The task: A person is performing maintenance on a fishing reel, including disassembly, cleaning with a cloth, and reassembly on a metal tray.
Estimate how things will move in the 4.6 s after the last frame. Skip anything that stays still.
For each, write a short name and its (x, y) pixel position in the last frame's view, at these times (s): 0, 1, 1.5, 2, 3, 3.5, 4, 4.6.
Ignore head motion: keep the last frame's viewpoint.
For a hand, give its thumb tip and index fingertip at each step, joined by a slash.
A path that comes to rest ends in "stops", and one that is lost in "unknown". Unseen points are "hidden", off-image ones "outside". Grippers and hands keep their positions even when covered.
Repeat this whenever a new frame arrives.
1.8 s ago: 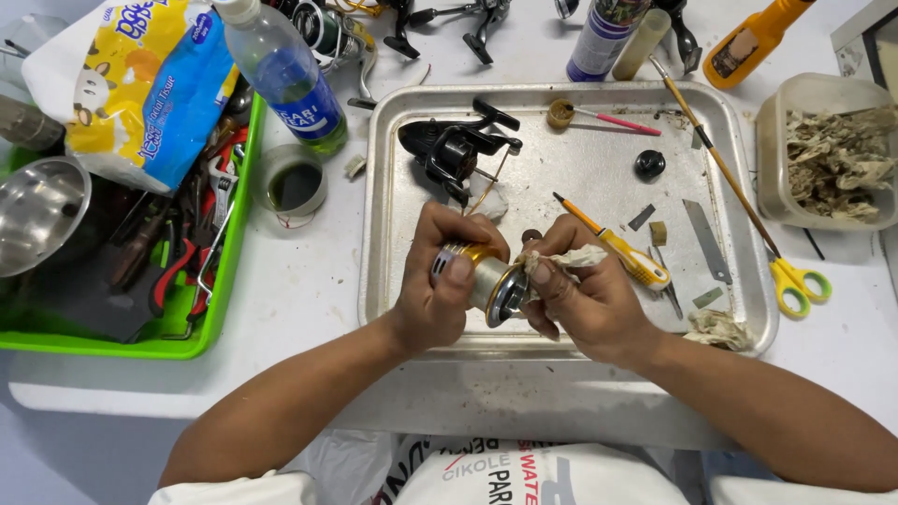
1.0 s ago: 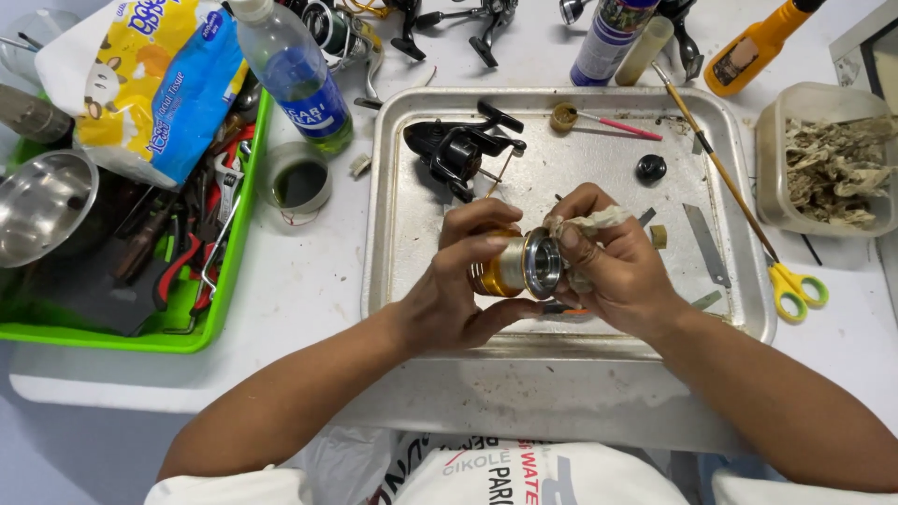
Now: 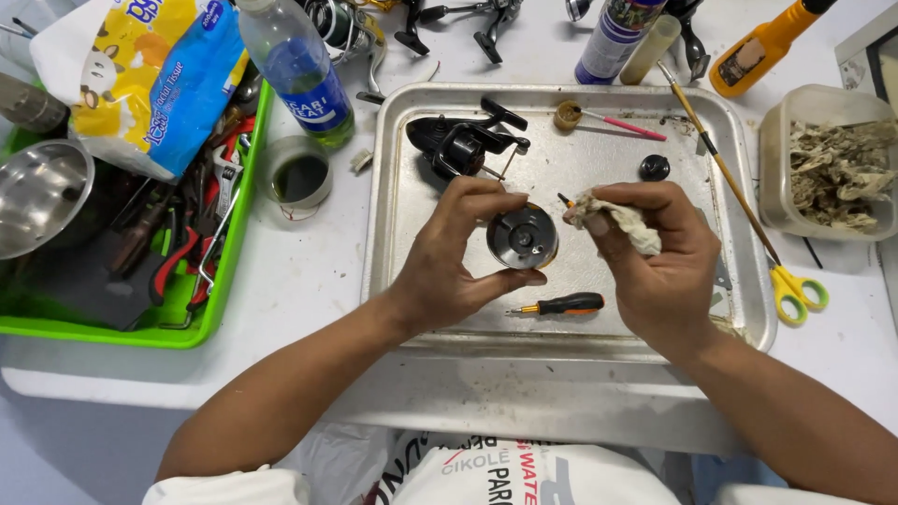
gold and silver reel spool: (522, 237) (526, 243) (522, 260) (522, 262) (555, 264) (531, 265) (521, 284) (526, 289)
crumpled stained wiping tissue: (615, 222) (613, 234) (550, 256) (549, 257) (587, 296) (623, 231) (535, 289) (534, 304)
left hand: (540, 275)/(522, 195) (532, 269)/(514, 222) (540, 291)/(532, 225) (537, 299)/(534, 199) (548, 262)/(552, 278) (511, 296)/(533, 236) (523, 313)/(553, 252) (518, 309)/(548, 263)
right hand: (589, 217)/(603, 197) (601, 235)/(625, 199) (552, 246)/(550, 235) (553, 249)/(545, 248) (560, 260)/(569, 262) (628, 230)/(637, 207) (546, 274)/(534, 272) (543, 282)/(534, 283)

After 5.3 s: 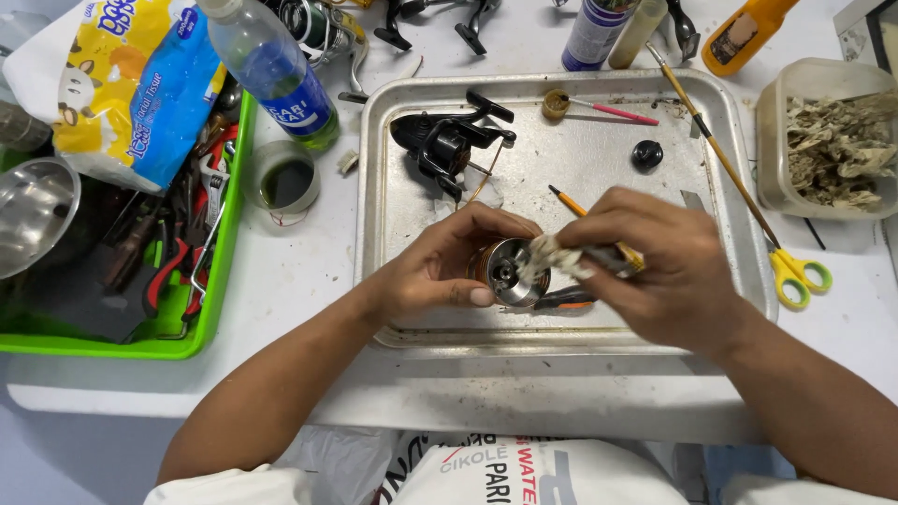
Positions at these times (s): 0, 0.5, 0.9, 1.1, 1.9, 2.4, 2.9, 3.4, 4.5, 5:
gold and silver reel spool: (512, 271) (503, 285) (496, 285) (498, 284) (506, 288) (491, 293) (501, 282) (505, 275) (510, 298) (504, 294)
crumpled stained wiping tissue: (558, 260) (580, 242) (539, 299) (526, 299) (519, 289) (628, 211) (528, 282) (540, 278) (577, 361) (637, 319)
left hand: (493, 297)/(523, 237) (472, 308)/(511, 242) (487, 299)/(526, 265) (488, 285)/(526, 264) (488, 279)/(525, 261) (462, 281)/(519, 270) (492, 281)/(529, 251) (503, 290)/(530, 249) (493, 291)/(536, 269) (474, 278)/(529, 265)
right hand: (559, 260)/(559, 241) (586, 247)/(586, 216) (514, 306)/(509, 294) (518, 306)/(492, 286) (543, 283)/(517, 272) (654, 211)/(641, 180) (526, 285)/(523, 267) (513, 276)/(520, 261) (523, 302)/(512, 286) (579, 281)/(588, 291)

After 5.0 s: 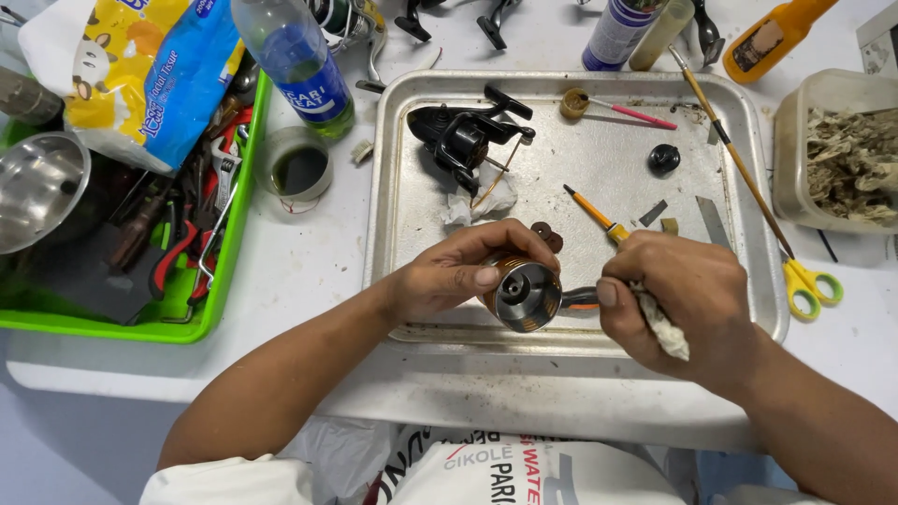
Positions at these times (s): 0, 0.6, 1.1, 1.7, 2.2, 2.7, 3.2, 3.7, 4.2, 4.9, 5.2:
gold and silver reel spool: (523, 292) (518, 269) (524, 251) (524, 246) (528, 244) (534, 250) (532, 252) (540, 246) (542, 250) (546, 242) (547, 249)
crumpled stained wiping tissue: (659, 323) (571, 303) (581, 282) (574, 256) (569, 233) (555, 217) (555, 218) (555, 207) (560, 211) (558, 206) (567, 223)
left hand: (495, 274)/(548, 264) (501, 289)/(536, 243) (534, 284)/(545, 232) (525, 271)/(544, 219) (529, 282)/(513, 209) (539, 288)/(523, 215) (524, 256)/(525, 210) (523, 267)/(526, 215) (527, 275)/(523, 224) (524, 256)/(524, 213) (530, 267)/(533, 221)
right hand: (601, 282)/(609, 292) (558, 319)/(561, 282) (555, 281)/(551, 262) (567, 250)/(560, 254) (570, 257)/(549, 208) (568, 234)/(557, 212) (560, 236)/(539, 223) (585, 224)/(555, 205) (585, 221)/(560, 208) (579, 217)/(568, 205) (577, 233)/(566, 233)

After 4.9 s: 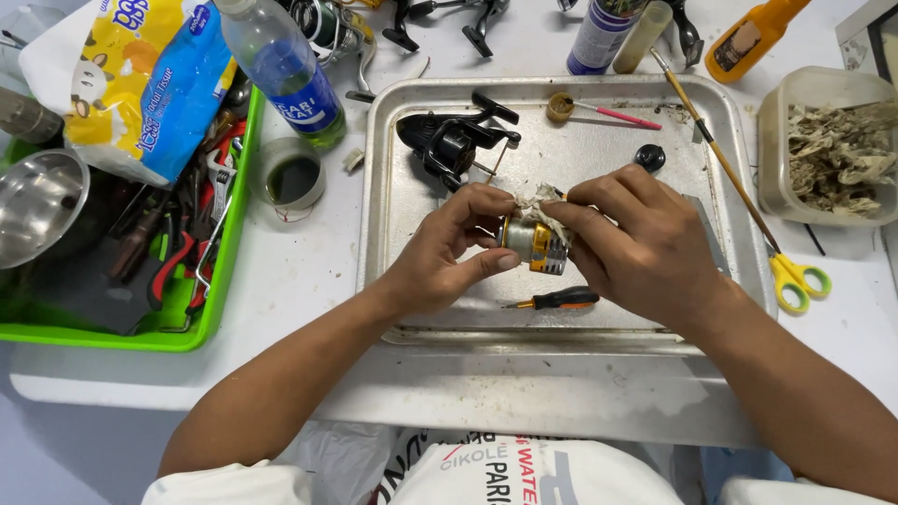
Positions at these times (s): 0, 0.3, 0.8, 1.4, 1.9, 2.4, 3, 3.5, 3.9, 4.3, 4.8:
gold and silver reel spool: (533, 243) (534, 250) (530, 253) (537, 251) (540, 258) (531, 237) (531, 244) (537, 218) (537, 243) stops
crumpled stained wiping tissue: (543, 208) (551, 223) (548, 236) (549, 218) (548, 219) (534, 199) (533, 205) (539, 182) (541, 203) stops
left hand: (512, 258)/(511, 215) (518, 267)/(519, 222) (518, 266)/(519, 223) (518, 262)/(524, 217) (521, 281)/(523, 232) (515, 257)/(515, 207) (516, 257)/(520, 209) (525, 236)/(523, 176) (513, 259)/(516, 194) (518, 258)/(519, 206) (517, 258)/(525, 205)
right hand: (564, 218)/(552, 206) (562, 233)/(550, 233) (545, 241)/(554, 245) (573, 217)/(558, 223) (572, 231)/(555, 224) (569, 216)/(532, 197) (568, 221)/(533, 207) (563, 203)/(543, 183) (567, 233)/(537, 204) (565, 226)/(535, 207) (581, 230)/(534, 209)

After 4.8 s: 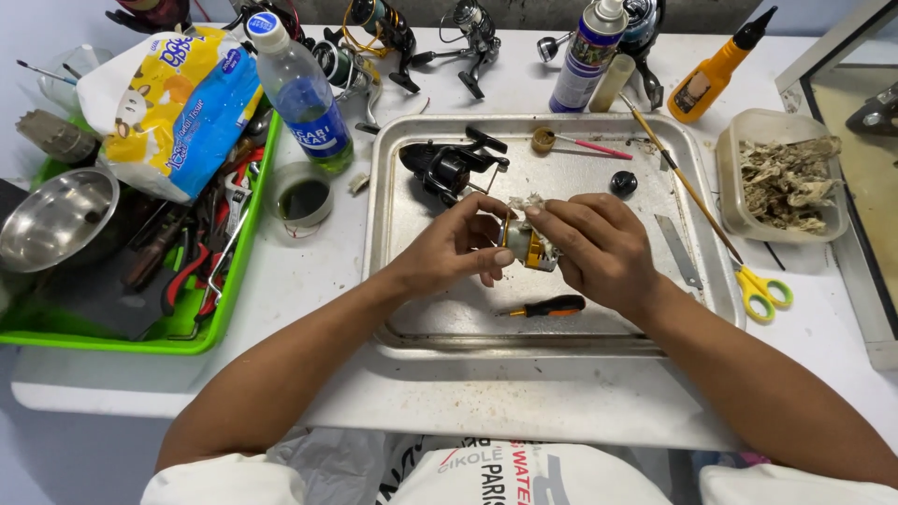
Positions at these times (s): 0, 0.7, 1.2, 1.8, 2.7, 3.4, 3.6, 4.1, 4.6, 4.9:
gold and silver reel spool: (529, 244) (523, 244) (525, 243) (532, 247) (514, 230) (508, 247) (512, 249) (512, 235) (512, 236) (495, 212)
crumpled stained wiping tissue: (530, 209) (532, 218) (532, 214) (545, 222) (563, 199) (551, 237) (555, 240) (573, 235) (531, 264) (609, 236)
left hand: (509, 258)/(515, 215) (508, 256)/(512, 218) (513, 264)/(516, 208) (515, 261)/(511, 208) (514, 256)/(513, 200) (530, 273)/(525, 215) (533, 280)/(524, 214) (528, 273)/(521, 213) (526, 268)/(530, 220) (512, 253)/(495, 194)
right hand: (563, 229)/(523, 211) (549, 232)/(525, 221) (557, 224)/(528, 216) (553, 220)/(531, 217) (564, 204)/(554, 192) (532, 249)/(535, 233) (535, 250)/(541, 235) (555, 234)/(560, 226) (538, 265)/(518, 256) (606, 238)/(596, 230)

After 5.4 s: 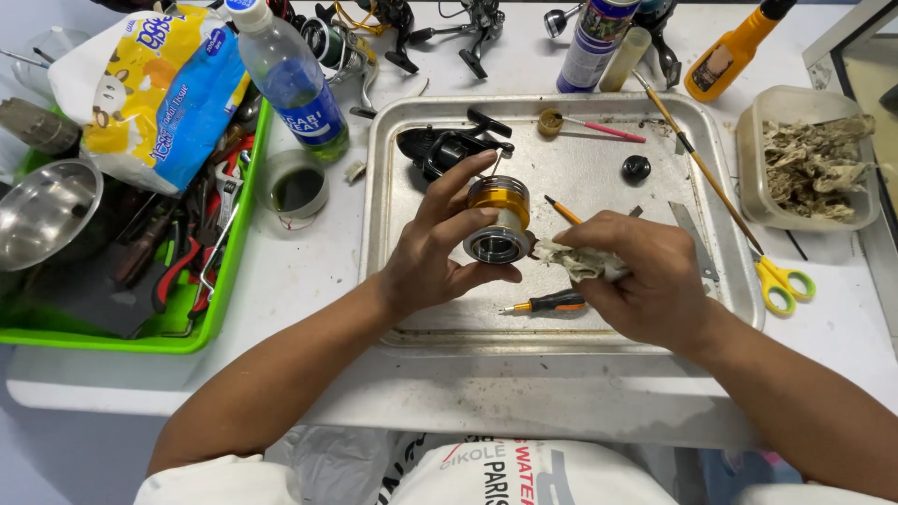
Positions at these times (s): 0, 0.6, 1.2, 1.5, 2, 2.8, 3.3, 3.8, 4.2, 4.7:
gold and silver reel spool: (498, 222) (515, 232) (507, 212) (513, 219) (505, 211) (518, 250) (518, 243) (510, 226) (521, 247) (519, 258)
crumpled stained wiping tissue: (578, 261) (525, 267) (564, 257) (536, 261) (606, 216) (540, 258) (547, 265) (582, 229) (558, 248) (533, 265)
left hand: (524, 274)/(501, 212) (531, 261)/(532, 212) (528, 243)/(524, 190) (535, 249)/(526, 195) (532, 244)/(514, 175) (538, 267)/(533, 221) (537, 266)/(535, 218) (531, 263)/(515, 183) (540, 281)/(533, 203) (528, 288)/(535, 197)
right hand: (573, 253)/(563, 240) (528, 262)/(525, 256) (557, 255)/(542, 247) (543, 250)/(528, 242) (607, 212)/(600, 197) (541, 255)/(533, 257) (552, 263)/(528, 260) (576, 229)/(568, 210) (560, 247)/(548, 231) (538, 255)/(532, 249)

